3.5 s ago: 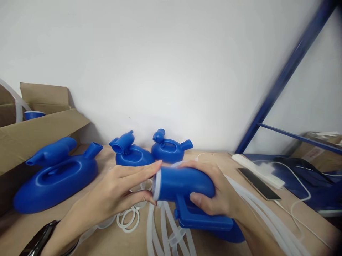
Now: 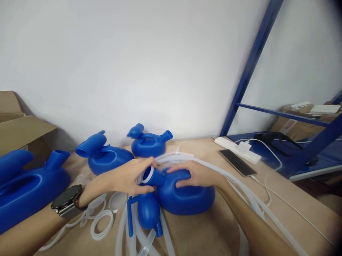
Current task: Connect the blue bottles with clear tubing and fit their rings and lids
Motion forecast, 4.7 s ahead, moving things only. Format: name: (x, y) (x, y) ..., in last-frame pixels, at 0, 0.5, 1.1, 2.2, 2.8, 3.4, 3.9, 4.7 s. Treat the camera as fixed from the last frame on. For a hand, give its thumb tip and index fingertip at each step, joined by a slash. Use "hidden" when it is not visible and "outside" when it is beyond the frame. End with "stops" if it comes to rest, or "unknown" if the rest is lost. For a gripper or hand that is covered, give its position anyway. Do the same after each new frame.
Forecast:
small blue bottle with hook handle: (149, 210) (149, 210) (149, 210) (149, 210) (149, 210) (149, 210) (147, 209) (138, 192)
large oval blue bottle: (184, 192) (186, 194) (185, 198) (186, 197) (186, 197) (186, 195) (185, 194) (173, 197)
white plastic ring: hidden hidden hidden hidden hidden hidden (143, 182) (116, 170)
clear round lid with strap: (118, 201) (118, 201) hidden (100, 184) (143, 175) (137, 181) (128, 181) (100, 180)
left hand: (154, 190)/(160, 169) (153, 223)/(176, 194) (138, 180)/(141, 178) (101, 180)/(103, 185) (147, 168)/(147, 168) (144, 180)/(149, 172) (151, 197)/(152, 177) (119, 169)/(115, 164)
right hand: (175, 189)/(165, 173) (175, 192)/(162, 174) (175, 193)/(165, 178) (176, 193)/(166, 177) (177, 194)/(166, 177) (176, 190)/(167, 175) (177, 187)/(168, 173) (148, 213)/(140, 175)

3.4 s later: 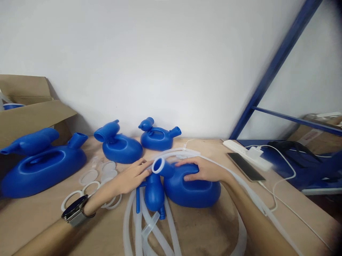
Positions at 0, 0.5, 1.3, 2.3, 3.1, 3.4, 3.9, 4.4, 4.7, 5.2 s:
small blue bottle with hook handle: (154, 193) (154, 193) (156, 171) (153, 189) (148, 193) (150, 195) (153, 198) (149, 195) (110, 160) (101, 169)
large oval blue bottle: (191, 186) (190, 184) (170, 182) stops
white plastic ring: hidden (150, 170) (131, 152) hidden hidden hidden hidden hidden hidden hidden
clear round lid with strap: (145, 168) (138, 165) (117, 159) (127, 196) (136, 195) (139, 189) (141, 191) (128, 191) (88, 151) (94, 155)
left hand: (152, 168)/(156, 162) (158, 184)/(159, 167) (136, 151)/(131, 148) (135, 207)/(135, 165) (143, 191)/(153, 177) (142, 195)/(152, 182) (144, 200)/(155, 183) (139, 189)/(146, 161) (102, 150)/(110, 130) (104, 155)/(109, 143)
right hand: (182, 181)/(173, 166) (182, 178)/(174, 165) (158, 193)/(154, 158) unknown

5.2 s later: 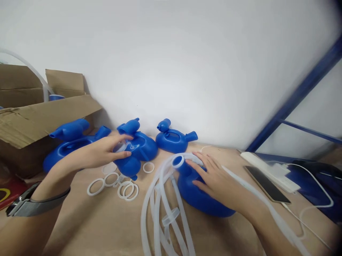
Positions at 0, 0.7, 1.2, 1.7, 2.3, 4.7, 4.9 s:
small blue bottle with hook handle: (128, 162) (142, 155) (143, 152) (142, 150) hidden (165, 208) (165, 208)
large oval blue bottle: (204, 191) (204, 191) (204, 191) (204, 191) (204, 191) (213, 186) (213, 185)
clear round lid with strap: (122, 149) (124, 145) (125, 143) (123, 141) hidden (160, 189) (160, 189)
clear tube with cap connector: (170, 217) (170, 217) (171, 216) (165, 200) (245, 153) hidden hidden
long clear tube with cap: (185, 228) (185, 228) (185, 228) (185, 228) (185, 228) (173, 133) (172, 131)
left hand: (133, 150)/(134, 139) (134, 147)/(139, 142) (137, 144)/(139, 139) (135, 141)/(137, 136) unknown
right hand: (192, 179)/(186, 165) (169, 196)/(180, 212) (184, 211)/(172, 192) (167, 201)/(160, 188) (225, 150)/(232, 141) (197, 183)/(188, 163) (198, 183)/(188, 163)

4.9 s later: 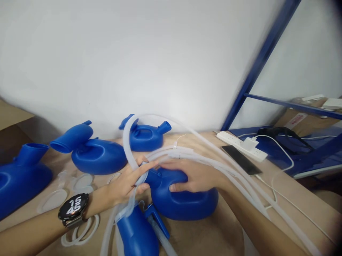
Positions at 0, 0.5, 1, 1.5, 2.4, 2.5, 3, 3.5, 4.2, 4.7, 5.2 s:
large oval blue bottle: (184, 195) (189, 213) (193, 224) (189, 223) (179, 232) (179, 232) (175, 234) hidden hidden hidden hidden
long clear tube with cap: (128, 132) (131, 134) (131, 133) (130, 132) (122, 132) (124, 131) (131, 130) (119, 137) (109, 115) (108, 103) outside
left hand: (148, 183)/(157, 163) (159, 172)/(153, 145) (157, 163)/(157, 154) (159, 166)/(156, 151) (148, 161)/(152, 153) (149, 160)/(154, 156) (143, 163)/(152, 158) (149, 156)/(147, 137) (132, 141)/(135, 125) (134, 141)/(135, 123) (136, 140)/(135, 131)
right hand: (169, 193)/(157, 168) (160, 181)/(154, 164) (159, 175)/(158, 168) (160, 171)/(159, 170) (160, 174)/(158, 169) (160, 175)/(158, 170) (158, 173)/(157, 169) (263, 209)/(256, 192) unknown

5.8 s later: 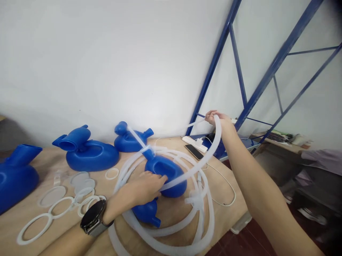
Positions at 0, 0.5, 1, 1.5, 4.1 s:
small blue bottle with hook handle: (145, 210) (143, 184) (143, 176) (133, 138) (127, 150)
long clear tube with cap: (216, 121) (209, 130) (217, 125) (218, 109) (202, 122)
left hand: (160, 196)/(166, 186) (159, 165)/(159, 168) (159, 154)/(163, 153) (121, 125)/(128, 129) (140, 149)/(129, 139)
right hand: (211, 109)/(210, 107) (221, 123)/(207, 125) (149, 182)/(151, 150) (144, 135)/(148, 123) (158, 140)/(163, 139)

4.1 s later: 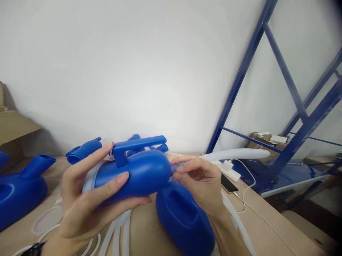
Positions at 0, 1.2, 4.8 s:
clear round lid with strap: (91, 181) (97, 177) hidden
long clear tube with cap: (251, 154) (254, 184) (269, 180)
left hand: (143, 182)/(128, 168) (133, 183)/(133, 171) unknown
right hand: (170, 172)/(177, 173) (167, 180)/(171, 173) (168, 179)/(180, 201)

